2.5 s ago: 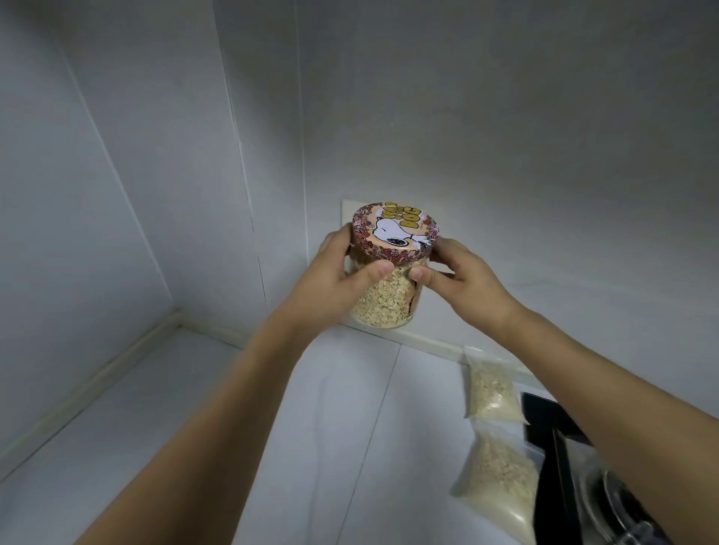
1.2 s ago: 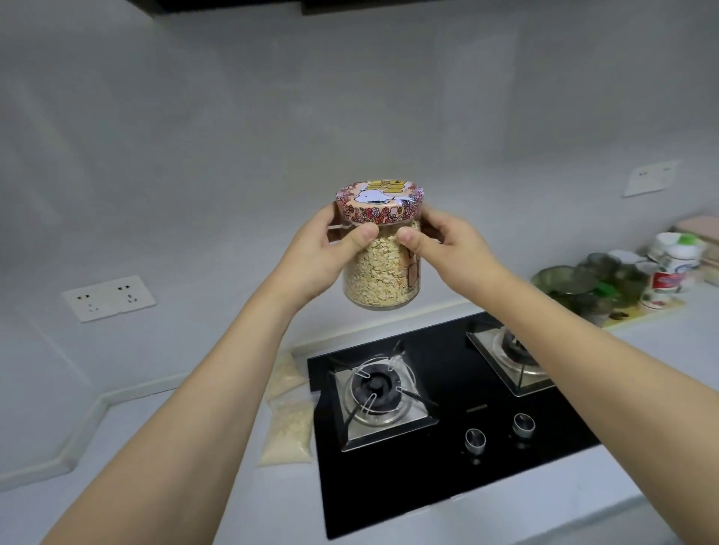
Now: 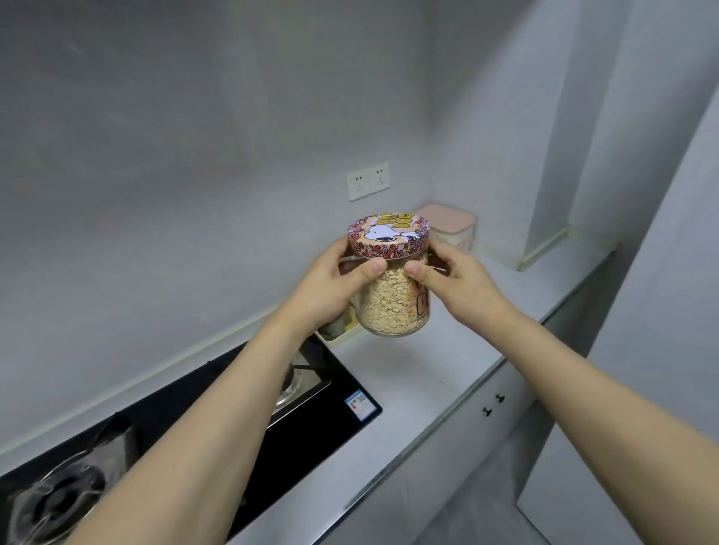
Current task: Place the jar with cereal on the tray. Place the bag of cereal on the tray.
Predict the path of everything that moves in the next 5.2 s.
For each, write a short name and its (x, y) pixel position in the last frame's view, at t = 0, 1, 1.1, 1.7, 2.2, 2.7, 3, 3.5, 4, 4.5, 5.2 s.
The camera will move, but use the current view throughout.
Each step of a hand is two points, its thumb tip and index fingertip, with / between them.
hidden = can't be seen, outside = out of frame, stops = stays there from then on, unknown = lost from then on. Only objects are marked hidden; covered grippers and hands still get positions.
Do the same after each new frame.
glass cereal jar with cartoon lid: (390, 275) (481, 230) (479, 233) (480, 244) (482, 245) (480, 245) (480, 244) (482, 244) (482, 244) (482, 244) hidden
left hand: (389, 259)/(374, 237) (485, 221)/(475, 211) (484, 229)/(473, 216) (481, 244)/(474, 230) (483, 247)/(474, 233) (481, 247)/(473, 235) (483, 244)/(473, 236) (471, 246)/(461, 238) (458, 247)/(443, 238) (406, 304)/(382, 291) outside
right hand: (405, 264)/(402, 242) (500, 208)/(489, 210) (499, 212)/(488, 213) (498, 230)/(488, 228) (497, 232)/(492, 226) (496, 233)/(491, 232) (497, 231)/(491, 231) (511, 230)/(506, 236) (485, 231)/(485, 231) (440, 279)/(435, 275) outside/(219, 522)

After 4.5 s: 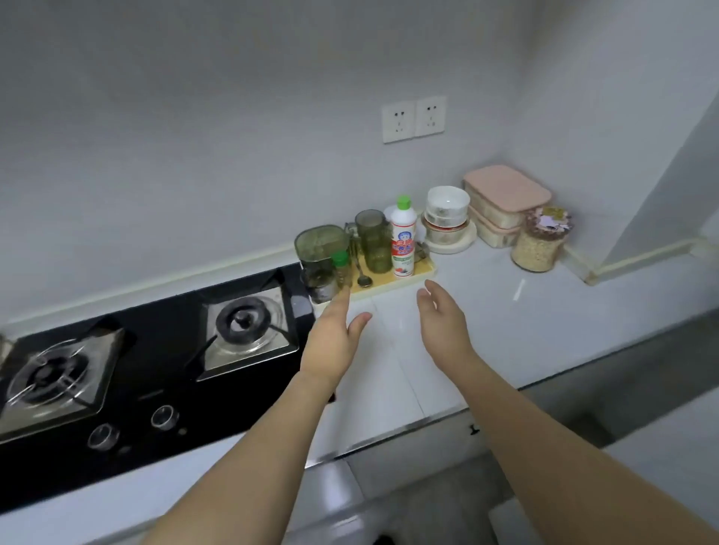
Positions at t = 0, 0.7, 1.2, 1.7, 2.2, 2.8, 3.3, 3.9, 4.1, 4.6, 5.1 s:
left hand: (367, 309)/(348, 281) outside outside outside outside outside outside outside outside outside outside
right hand: (423, 288)/(426, 277) outside/(8, 524) outside outside outside outside outside outside outside outside outside

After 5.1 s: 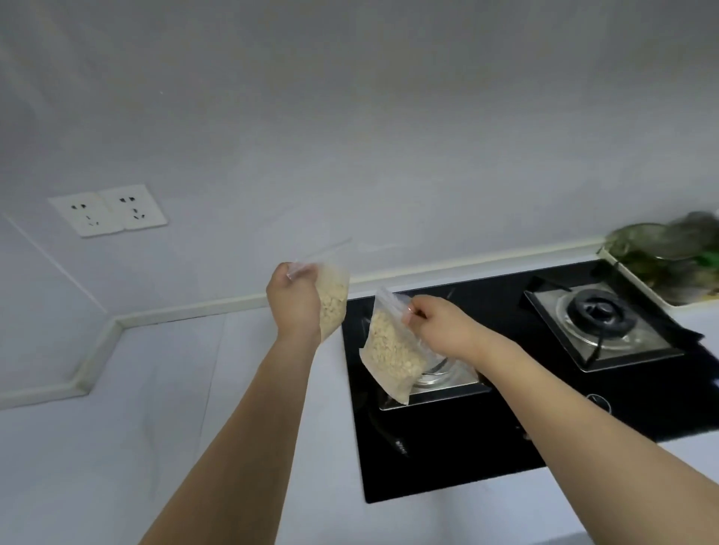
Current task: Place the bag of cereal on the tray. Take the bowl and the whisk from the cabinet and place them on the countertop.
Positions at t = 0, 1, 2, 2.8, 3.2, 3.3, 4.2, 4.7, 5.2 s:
clear zip bag of cereal: (328, 294) outside outside outside outside outside outside outside outside
clear zip bag of cereal: (394, 349) outside outside outside outside outside outside outside outside
left hand: (312, 272)/(306, 280) outside outside outside outside outside outside outside outside
right hand: (404, 313)/(413, 326) outside outside outside outside outside outside outside outside

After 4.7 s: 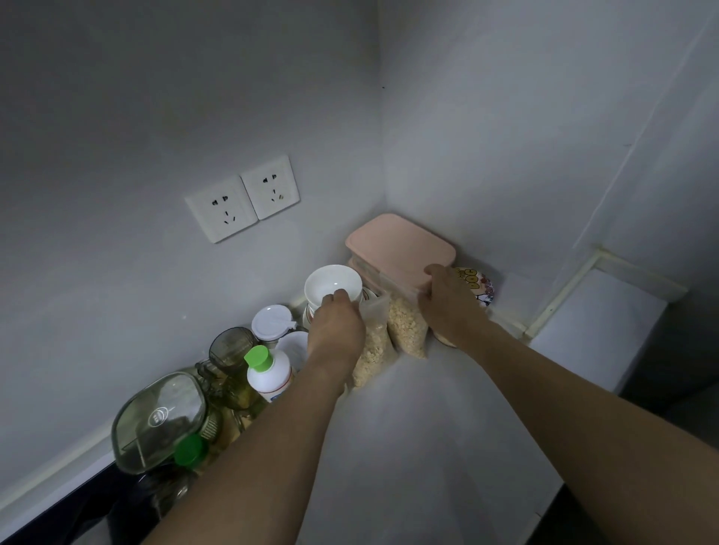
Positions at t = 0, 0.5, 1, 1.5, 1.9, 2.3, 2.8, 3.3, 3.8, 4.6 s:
clear zip bag of cereal: (374, 343) (366, 358) (366, 358) hidden hidden hidden hidden hidden hidden hidden
left hand: (350, 302)/(342, 300) (346, 263)/(336, 249) (362, 80)/(338, 44) unknown
right hand: (426, 292)/(427, 269) (442, 266)/(453, 229) (607, 145)/(645, 32) unknown

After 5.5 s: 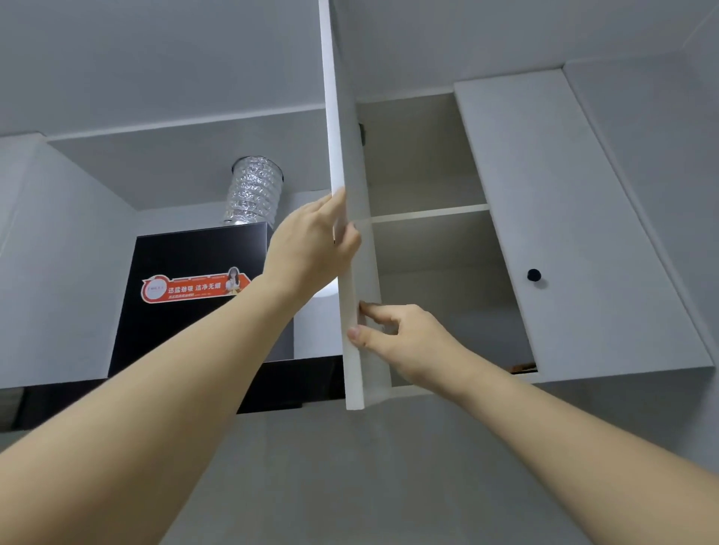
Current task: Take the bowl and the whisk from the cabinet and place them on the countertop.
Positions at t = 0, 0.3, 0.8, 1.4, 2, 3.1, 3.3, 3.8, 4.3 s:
white cabinet door with black knob: (351, 202) (357, 204) (364, 312) stops
white cabinet door with black knob: (567, 225) (567, 225) (567, 225) (559, 229) (566, 231) (639, 184) (646, 182) (669, 180) (689, 185)
left hand: (349, 224)/(343, 195) (359, 220)/(352, 201) (461, 262)/(452, 224) (524, 364)/(520, 363) (549, 352)/(545, 363) outside/(701, 310) outside/(704, 310) outside outside
right hand: (349, 324)/(359, 295) (410, 317)/(411, 293) (570, 305)/(526, 276) (563, 320)/(513, 308) (574, 301)/(524, 300) outside/(692, 244) outside/(712, 241) (682, 181)/(712, 172) outside

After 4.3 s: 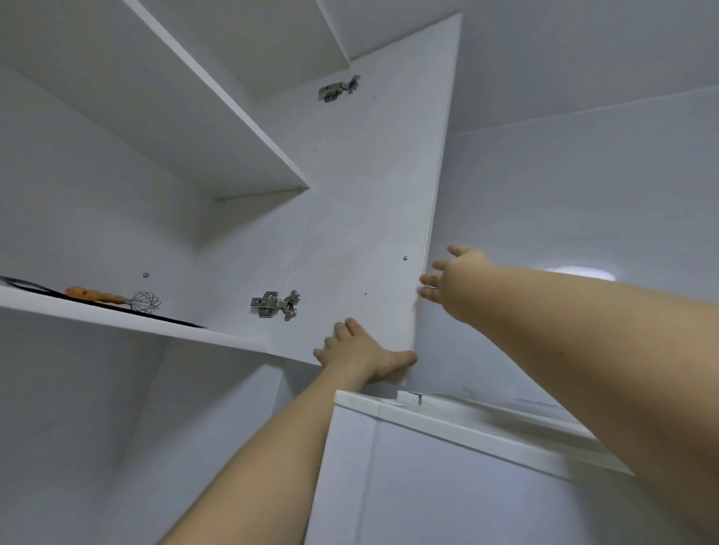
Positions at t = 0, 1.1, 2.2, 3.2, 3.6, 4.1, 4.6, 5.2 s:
white cabinet door with black knob: (371, 214) (287, 234) (287, 234) (287, 234) (287, 234) (287, 234) (287, 234) hidden
wire whisk with orange handle: (115, 298) (115, 298) (115, 298) (123, 242) (127, 219) (129, 205) (55, 330) hidden
left hand: (414, 355)/(346, 318) (132, 243)/(103, 195) outside outside outside outside outside unknown
right hand: (440, 279)/(439, 258) (236, 243)/(204, 199) (111, 282)/(120, 284) (102, 294)/(99, 291) (141, 255)/(146, 244) (166, 262)/(163, 248) (135, 395)/(128, 367) unknown

